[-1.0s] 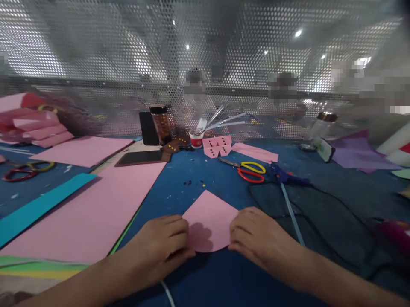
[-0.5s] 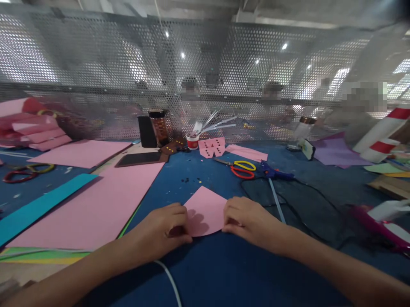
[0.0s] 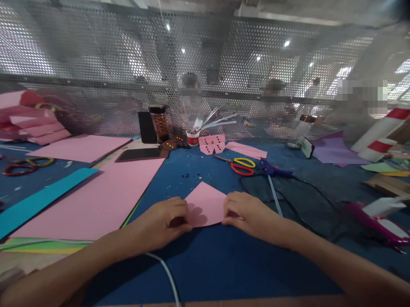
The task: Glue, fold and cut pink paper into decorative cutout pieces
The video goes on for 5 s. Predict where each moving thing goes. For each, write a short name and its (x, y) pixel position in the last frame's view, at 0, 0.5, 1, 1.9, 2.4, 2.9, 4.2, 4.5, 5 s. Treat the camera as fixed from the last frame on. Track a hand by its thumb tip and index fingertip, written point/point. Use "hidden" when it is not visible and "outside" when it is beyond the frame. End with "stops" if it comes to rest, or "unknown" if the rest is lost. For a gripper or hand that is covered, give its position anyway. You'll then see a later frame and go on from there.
left hand: (191, 226)/(184, 228) (192, 223)/(184, 225) (191, 226)/(183, 226) (192, 224)/(185, 225) (191, 228)/(185, 228) (191, 226)/(184, 226) (189, 224)/(183, 225) (190, 222)/(192, 223) (188, 225)/(194, 232)

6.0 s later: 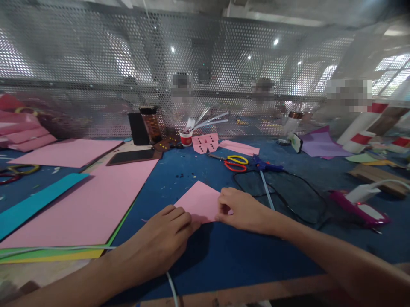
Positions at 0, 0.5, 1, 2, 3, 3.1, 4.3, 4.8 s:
left hand: (188, 233)/(206, 222) (192, 235)/(205, 228) (194, 236)/(208, 224) (194, 228)/(213, 220) (195, 228)/(211, 223) (194, 228)/(213, 222) (196, 225)/(216, 219) (195, 226)/(216, 219)
right hand: (219, 216)/(224, 214) (219, 216)/(224, 215) (221, 218)/(227, 215) (226, 217)/(230, 214) (225, 217)/(229, 215) (227, 216)/(231, 214) (240, 214)/(244, 213) (246, 212)/(250, 212)

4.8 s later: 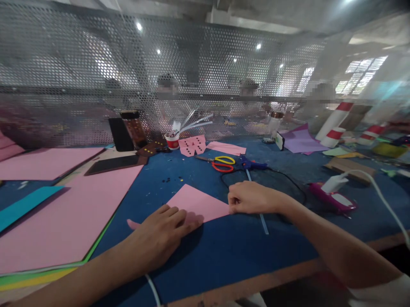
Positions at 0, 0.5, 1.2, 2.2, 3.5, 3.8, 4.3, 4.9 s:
left hand: (181, 231)/(203, 221) (182, 231)/(204, 220) (182, 230)/(204, 220) (180, 233)/(199, 224) (174, 232)/(193, 229) (172, 233)/(192, 229) (176, 231)/(190, 230) (173, 234)/(191, 231)
right hand: (232, 212)/(236, 211) (238, 208)/(241, 211) (243, 207)/(244, 211) (206, 221)/(204, 219) stops

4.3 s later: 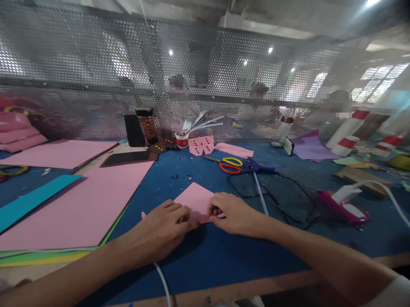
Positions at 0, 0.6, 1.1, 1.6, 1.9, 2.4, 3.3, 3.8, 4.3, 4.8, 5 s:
left hand: (185, 226)/(197, 227) (182, 229)/(199, 228) (184, 225)/(179, 228) (183, 220)/(182, 223) (185, 220)/(180, 224) (177, 224)/(173, 225) (166, 224)/(165, 228) (160, 227)/(161, 230) (151, 230)/(152, 231) (144, 234)/(145, 234) (141, 235)/(143, 234)

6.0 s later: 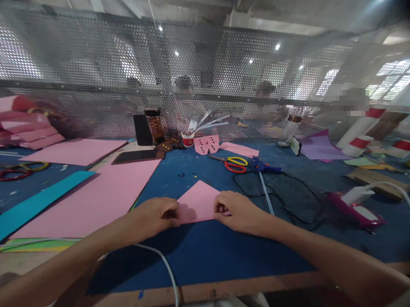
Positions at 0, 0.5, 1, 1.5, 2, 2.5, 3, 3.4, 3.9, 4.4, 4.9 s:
left hand: (180, 221)/(175, 223) (181, 221)/(175, 222) (181, 221)/(176, 221) (181, 221)/(175, 220) (174, 222)/(170, 223) (170, 223)/(168, 224) (166, 226)/(162, 223) (159, 227)/(152, 223) (151, 230)/(147, 222) (172, 224)/(171, 225) (154, 228)/(157, 228)

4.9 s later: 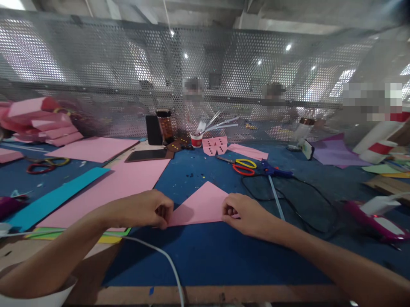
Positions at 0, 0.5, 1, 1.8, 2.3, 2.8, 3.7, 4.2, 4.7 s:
left hand: (165, 226)/(167, 226) (164, 225)/(165, 226) (165, 226)/(167, 224) (159, 227)/(162, 226) (164, 230)/(168, 222) (191, 223)/(189, 223) (196, 211)/(186, 215) (200, 210)/(189, 214) (201, 214)/(192, 212)

